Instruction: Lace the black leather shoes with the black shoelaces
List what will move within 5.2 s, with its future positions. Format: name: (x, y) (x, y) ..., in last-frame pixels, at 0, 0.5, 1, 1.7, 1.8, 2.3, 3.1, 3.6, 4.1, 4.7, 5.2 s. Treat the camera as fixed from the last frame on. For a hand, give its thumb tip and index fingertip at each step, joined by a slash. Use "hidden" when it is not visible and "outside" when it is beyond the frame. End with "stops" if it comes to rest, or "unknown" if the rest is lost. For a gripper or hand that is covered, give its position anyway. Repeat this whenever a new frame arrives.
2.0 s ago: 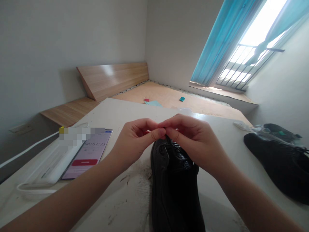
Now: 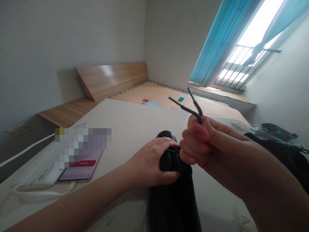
black shoelace: (191, 140) (188, 138) (181, 141) (169, 142) (170, 143) (169, 148) (170, 153) (169, 148) (167, 146) (171, 150) (172, 145)
left hand: (179, 178)/(181, 150) (181, 165)/(174, 149) (183, 165)/(181, 163) (162, 130)/(167, 142) (163, 131)/(167, 141) (169, 135)/(174, 144) (170, 152)/(178, 149) (163, 144)/(177, 139) (163, 144)/(174, 135) (165, 150)/(173, 147) (166, 146)/(173, 144)
right hand: (195, 117)/(205, 144) (195, 103)/(199, 128) (180, 113)/(176, 131) (195, 113)/(188, 117) (186, 129)/(186, 136) (174, 160)/(179, 170) (174, 148)/(168, 148) (172, 139)/(164, 133) (167, 144)/(163, 132) (166, 138)/(175, 155) (167, 127)/(171, 140)

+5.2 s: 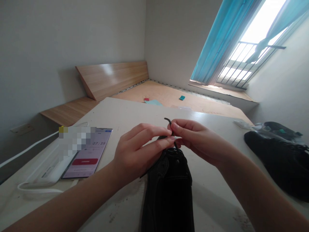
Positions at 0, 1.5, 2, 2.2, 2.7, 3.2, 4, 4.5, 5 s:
black shoelace: (174, 143) (176, 157) (174, 156) (176, 156) (180, 155) stops
left hand: (169, 144)/(176, 142) (170, 156)/(155, 164) (161, 160)/(148, 170) (168, 154)/(163, 170) (180, 158)/(174, 160) (183, 156)/(174, 158) (181, 154)/(181, 153) (184, 155)/(179, 159) (183, 151)/(178, 157)
right hand: (169, 125)/(173, 138) (187, 161)/(191, 170) (194, 167)/(199, 178) (192, 158)/(194, 171) (184, 160)/(182, 160) (183, 158)/(179, 155) (182, 157)/(182, 161) stops

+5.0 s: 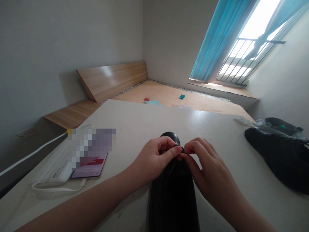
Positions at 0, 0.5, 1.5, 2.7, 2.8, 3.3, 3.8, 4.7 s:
left hand: (185, 148)/(180, 154) (183, 150)/(178, 152) (177, 157)/(180, 154) (177, 156)/(182, 154) (177, 156)/(181, 155) (180, 162)/(182, 160) (177, 156)/(171, 159) (167, 156)/(162, 159)
right hand: (184, 153)/(186, 158) (184, 158)/(180, 158) (182, 156)/(181, 156) (179, 154)/(178, 155) (179, 155)/(178, 155) (182, 154)/(181, 157) (187, 147)/(185, 152) (184, 151)/(186, 160)

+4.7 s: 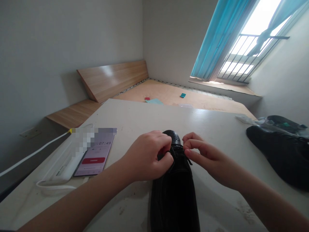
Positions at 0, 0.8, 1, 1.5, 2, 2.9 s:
left hand: (167, 155)/(163, 157) (169, 156)/(165, 157) (169, 155)/(165, 157) (169, 154)/(163, 160) (172, 154)/(166, 160) (166, 155)/(157, 161)
right hand: (184, 149)/(187, 158) (182, 145)/(181, 156) (181, 148)/(179, 160) (180, 153)/(183, 165) (180, 148)/(182, 155) (186, 150)/(178, 152)

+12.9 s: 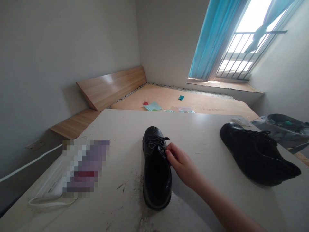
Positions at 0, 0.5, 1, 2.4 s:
black leather shoe: (156, 168) (156, 167) (157, 169) (156, 175)
right hand: (166, 152)/(169, 158) (166, 152)/(169, 158) (166, 152)/(170, 160) (164, 159)/(161, 148)

